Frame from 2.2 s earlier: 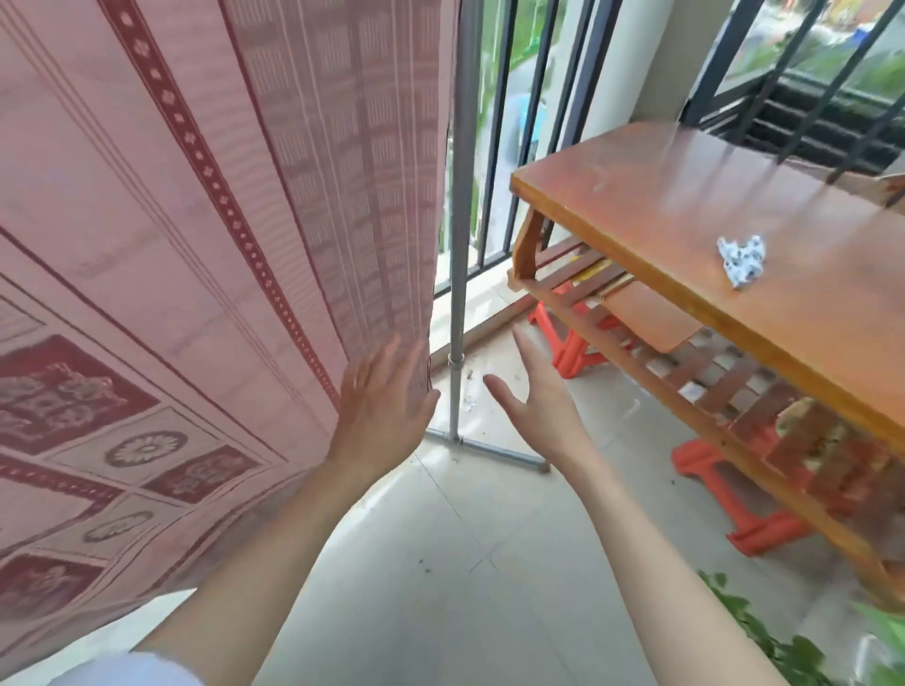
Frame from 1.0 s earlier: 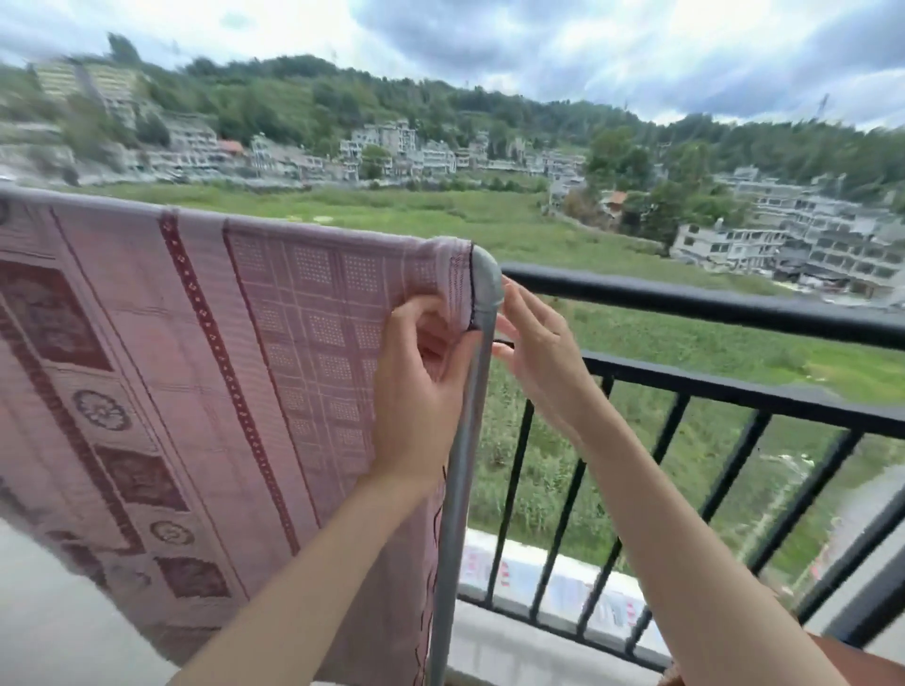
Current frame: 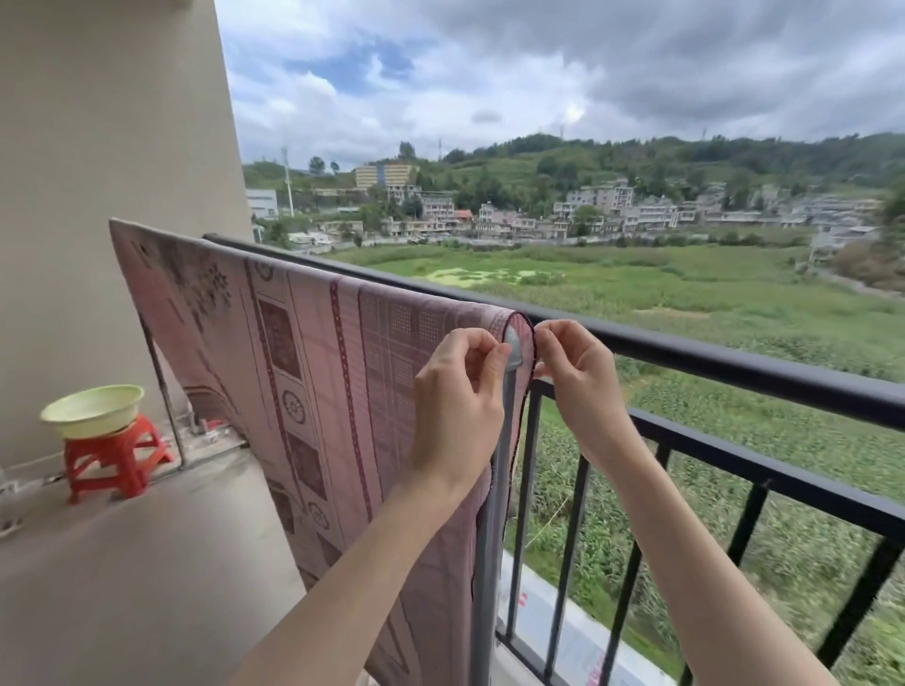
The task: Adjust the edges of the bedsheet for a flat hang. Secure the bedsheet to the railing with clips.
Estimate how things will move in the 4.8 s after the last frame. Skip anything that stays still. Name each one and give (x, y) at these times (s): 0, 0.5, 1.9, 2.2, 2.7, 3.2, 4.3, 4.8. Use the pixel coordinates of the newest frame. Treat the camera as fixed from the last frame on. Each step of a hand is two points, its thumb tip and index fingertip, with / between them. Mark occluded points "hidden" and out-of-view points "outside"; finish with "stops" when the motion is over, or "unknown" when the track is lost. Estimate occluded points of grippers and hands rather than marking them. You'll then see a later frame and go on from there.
pink patterned bedsheet: (332, 403) (332, 393) (379, 408) outside outside outside outside (357, 406)
white plastic clip: hidden hidden hidden hidden hidden hidden outside (537, 549)
white plastic clip: hidden hidden hidden hidden hidden hidden outside (548, 601)
left hand: (509, 341)/(507, 346) (502, 498)/(471, 472) (483, 650)/(494, 625) outside outside unknown
right hand: (534, 330)/(522, 338) (501, 507)/(485, 495) (517, 685)/(506, 648) outside unknown

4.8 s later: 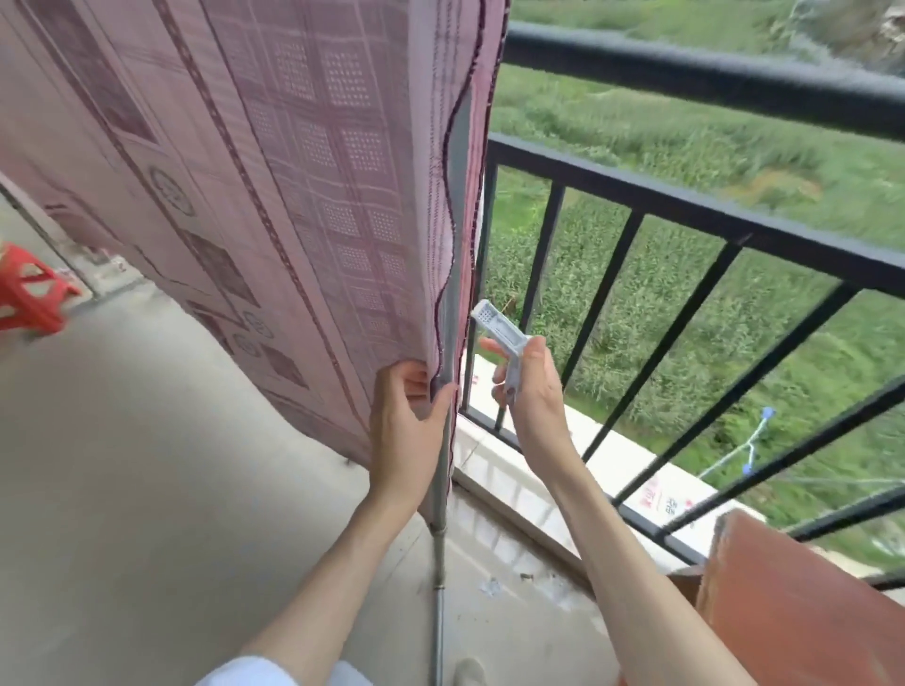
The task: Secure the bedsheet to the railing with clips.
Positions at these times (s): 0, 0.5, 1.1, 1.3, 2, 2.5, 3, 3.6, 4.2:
pink patterned bedsheet: (269, 198) (245, 169) (242, 188) (250, 197) (255, 185) (263, 193) (288, 242) (341, 294) (342, 309)
white plastic clip: (499, 327) (489, 300) (498, 317) (500, 319) (514, 342) (503, 341) (490, 337) stops
white plastic clip: (512, 375) (498, 352) (512, 366) (513, 370) (583, 354) (561, 357) (518, 444) (461, 454) (472, 461)
left hand: (452, 383)/(428, 369) (443, 359)/(444, 352) (461, 351)/(451, 350) (456, 354)/(453, 351) (465, 364)/(466, 351) (478, 370)/(480, 363) (434, 460)/(428, 452) (419, 475)/(422, 478) (438, 485)/(441, 493)
right hand: (532, 334)/(492, 342) (519, 306)/(461, 319) (534, 315)/(463, 358) (531, 318)/(461, 359) (540, 348)/(563, 373) (509, 364)/(531, 351) (495, 442)/(492, 444) (448, 468)/(450, 459) (467, 474)/(469, 479)

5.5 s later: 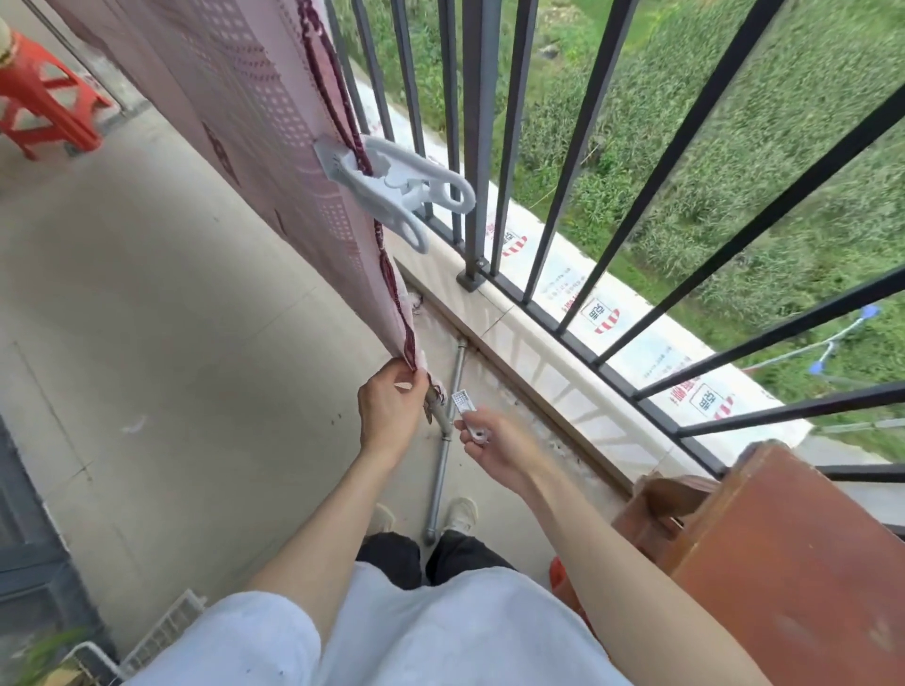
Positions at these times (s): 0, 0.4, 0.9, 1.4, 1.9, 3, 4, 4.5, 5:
pink patterned bedsheet: (254, 127) (204, 145) (144, 162) (144, 153) outside stops
white plastic clip: (468, 416) (424, 427) (385, 448) (380, 428) (312, 542) (312, 542) (312, 542) hidden hidden
left hand: (419, 366)/(421, 381) (393, 389)/(396, 400) (361, 413)/(362, 426) (358, 419)/(359, 429) (296, 570)/(302, 544) outside outside outside outside
right hand: (460, 419)/(460, 417) (429, 436)/(420, 433) (398, 458)/(390, 467) (391, 439)/(381, 448) (351, 540)/(322, 551) outside outside outside outside

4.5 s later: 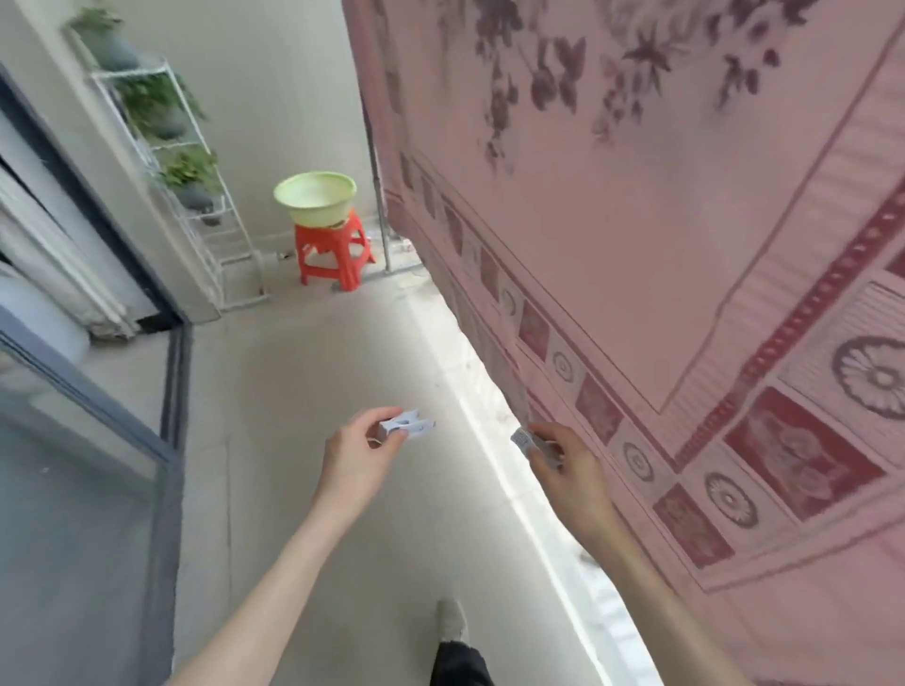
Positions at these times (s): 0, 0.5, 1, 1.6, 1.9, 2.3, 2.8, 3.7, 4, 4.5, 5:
pink patterned bedsheet: (665, 269) (665, 269) (665, 269) (665, 269) (665, 269) (665, 269) (440, 43) (424, 54) (424, 50) (423, 51) (411, 74)
white plastic clip: (406, 424) (294, 273) (262, 164) (282, 97) (301, 81) (347, 76) (354, 82) (353, 55) (351, 48) (359, 47) (363, 48)
white plastic clip: (534, 447) (380, 250) (317, 156) (300, 96) (307, 81) (334, 71) (343, 74) (328, 53) (325, 47) (331, 47) (353, 128)
left hand: (398, 429)/(402, 411) (288, 275)/(289, 265) (257, 160)/(258, 153) (277, 91)/(279, 82) (293, 71)/(295, 62) (328, 49)/(335, 46) (356, 31)/(354, 26) (347, 20)/(349, 24) (346, 20)/(347, 21) (345, 19)/(348, 22) (357, 102)/(365, 99)
right hand: (528, 445)/(524, 425) (367, 246)/(371, 247) (313, 156)/(311, 151) (284, 90)/(285, 94) (298, 71)/(300, 77) (335, 59)/(340, 63) (343, 63)/(353, 67) (333, 44)/(335, 46) (333, 41)/(330, 36) (341, 37)/(337, 35) (359, 119)/(365, 126)

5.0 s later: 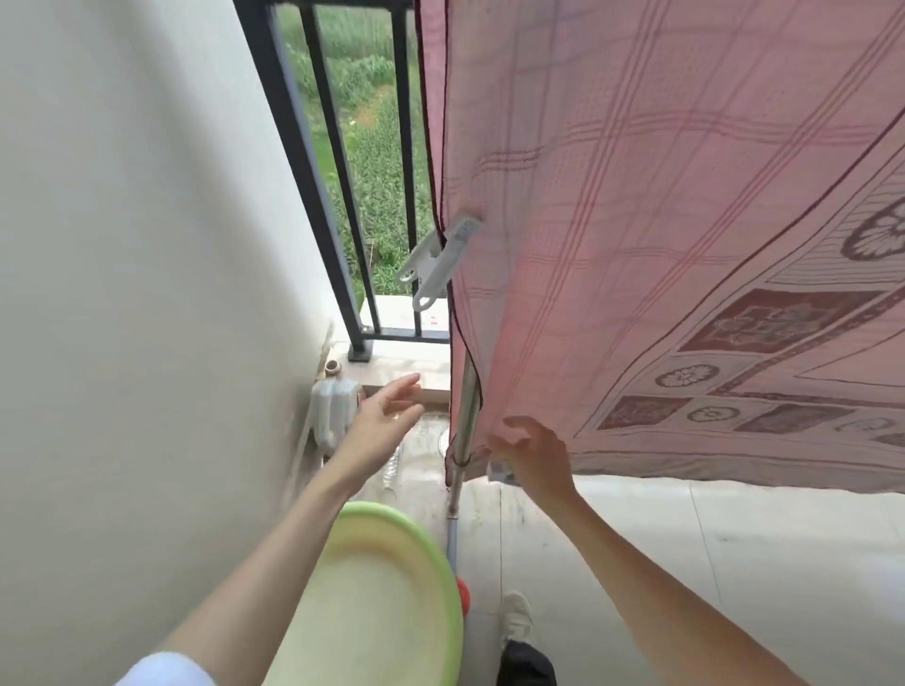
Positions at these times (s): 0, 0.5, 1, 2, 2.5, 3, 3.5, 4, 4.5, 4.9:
pink patterned bedsheet: (665, 233) (634, 294) (663, 310) (595, 314) (594, 316) (591, 323) (596, 319) (589, 330) stops
white plastic clip: (502, 471) (525, 461) (581, 492) (433, 470) (434, 478) (436, 476) (440, 466) (433, 456) (436, 442) (445, 434)
left hand: (421, 405)/(423, 373) (448, 388)/(454, 392) (437, 398)/(446, 394) (442, 414)/(450, 406) (449, 407)/(449, 405) (444, 406)/(441, 404) (448, 413)/(437, 415) (447, 408)/(438, 416) (444, 407)/(437, 417) (440, 405)/(432, 415)
right hand: (485, 436)/(495, 427) (532, 427)/(535, 437) (610, 464)/(604, 458) (444, 427)/(447, 447) (438, 446)/(447, 474) (437, 477)/(427, 460) (436, 472)/(431, 466) (425, 474)/(412, 475) (426, 456)/(417, 457) (429, 446)/(423, 442)

